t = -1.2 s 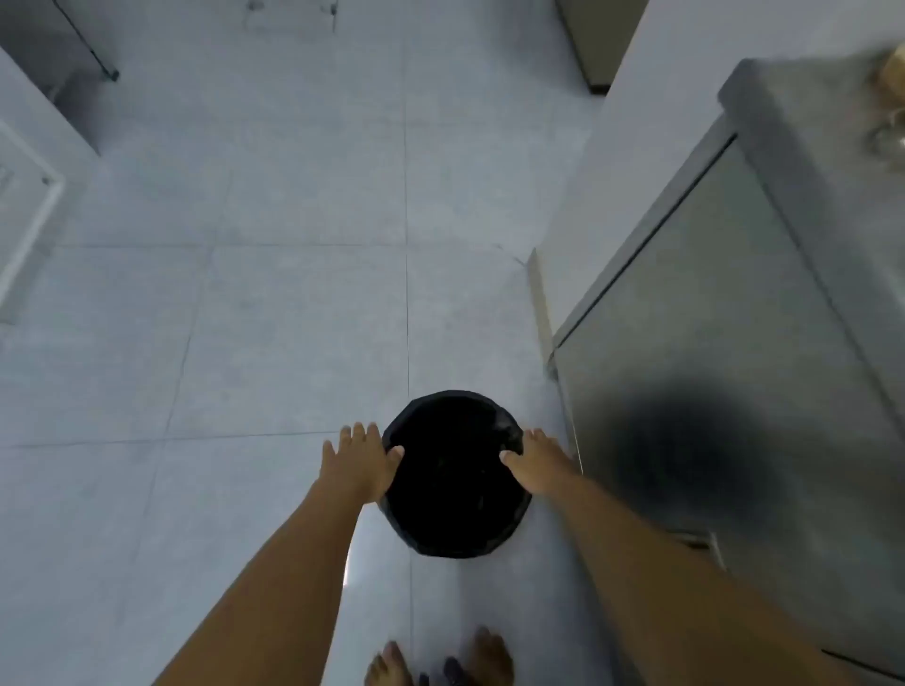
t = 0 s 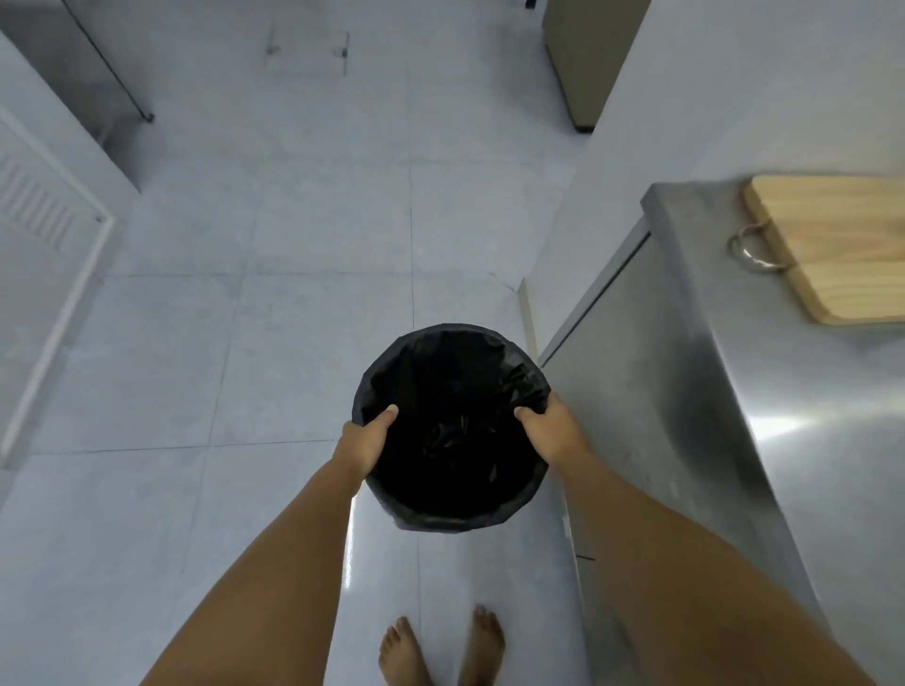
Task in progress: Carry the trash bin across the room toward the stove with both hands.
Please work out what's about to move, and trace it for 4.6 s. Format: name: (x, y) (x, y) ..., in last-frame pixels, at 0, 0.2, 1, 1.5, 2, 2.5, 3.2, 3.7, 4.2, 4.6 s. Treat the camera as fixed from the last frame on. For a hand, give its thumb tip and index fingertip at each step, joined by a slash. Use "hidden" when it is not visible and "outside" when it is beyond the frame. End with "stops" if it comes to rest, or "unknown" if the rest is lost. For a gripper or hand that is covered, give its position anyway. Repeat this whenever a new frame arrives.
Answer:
black trash bin with bag liner: (452, 427) (442, 401) (473, 195) (468, 74) outside outside outside outside outside outside
left hand: (395, 404)/(378, 421) (378, 373)/(362, 397) (409, 152)/(396, 194) (418, 35)/(404, 85) outside outside outside outside outside outside
right hand: (515, 406)/(531, 395) (516, 373)/(528, 362) (547, 150)/(545, 166) (526, 27)/(524, 46) outside outside outside outside outside outside

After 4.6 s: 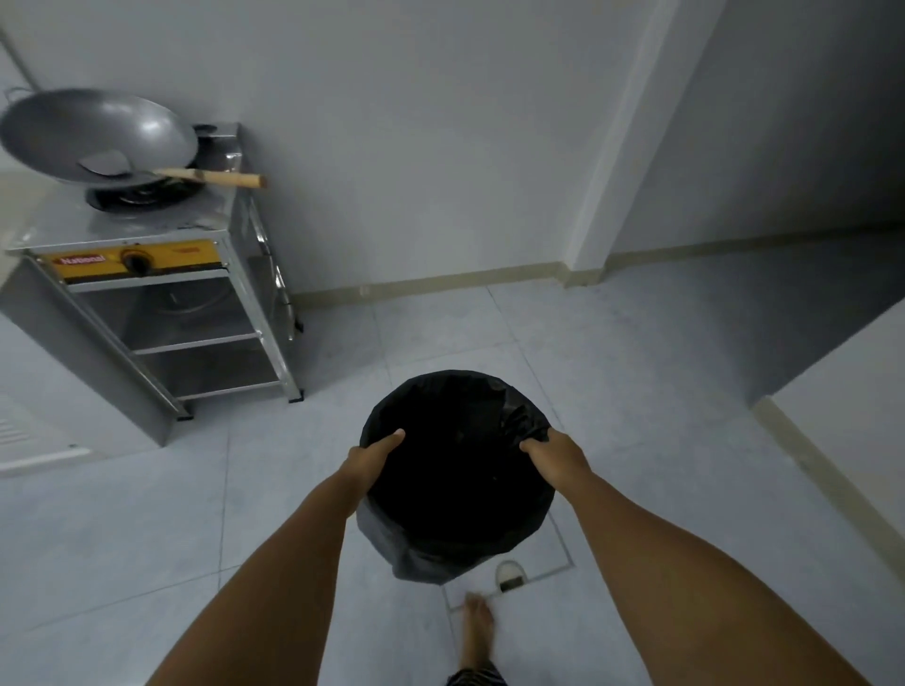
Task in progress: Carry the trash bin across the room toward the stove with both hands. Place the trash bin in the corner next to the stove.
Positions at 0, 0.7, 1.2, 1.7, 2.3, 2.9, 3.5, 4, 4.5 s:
black trash bin with bag liner: (455, 471) (424, 315) (371, 270) (365, 303) (364, 316) (355, 291) (353, 274) stops
left hand: (404, 425)/(386, 443) (377, 305)/(365, 332) (342, 273)/(332, 299) (341, 308)/(336, 325) (352, 326)/(325, 336) (342, 299)/(312, 301) (348, 291)/(322, 289) (334, 206)/(309, 202) (258, 104)/(222, 94)
right hand: (524, 442)/(525, 443) (466, 289)/(466, 297) (415, 270)/(412, 271) (393, 305)/(398, 303) (384, 323)/(403, 310) (374, 289)/(391, 279) (373, 288)/(381, 278) (357, 208)/(361, 204) (288, 110)/(291, 109)

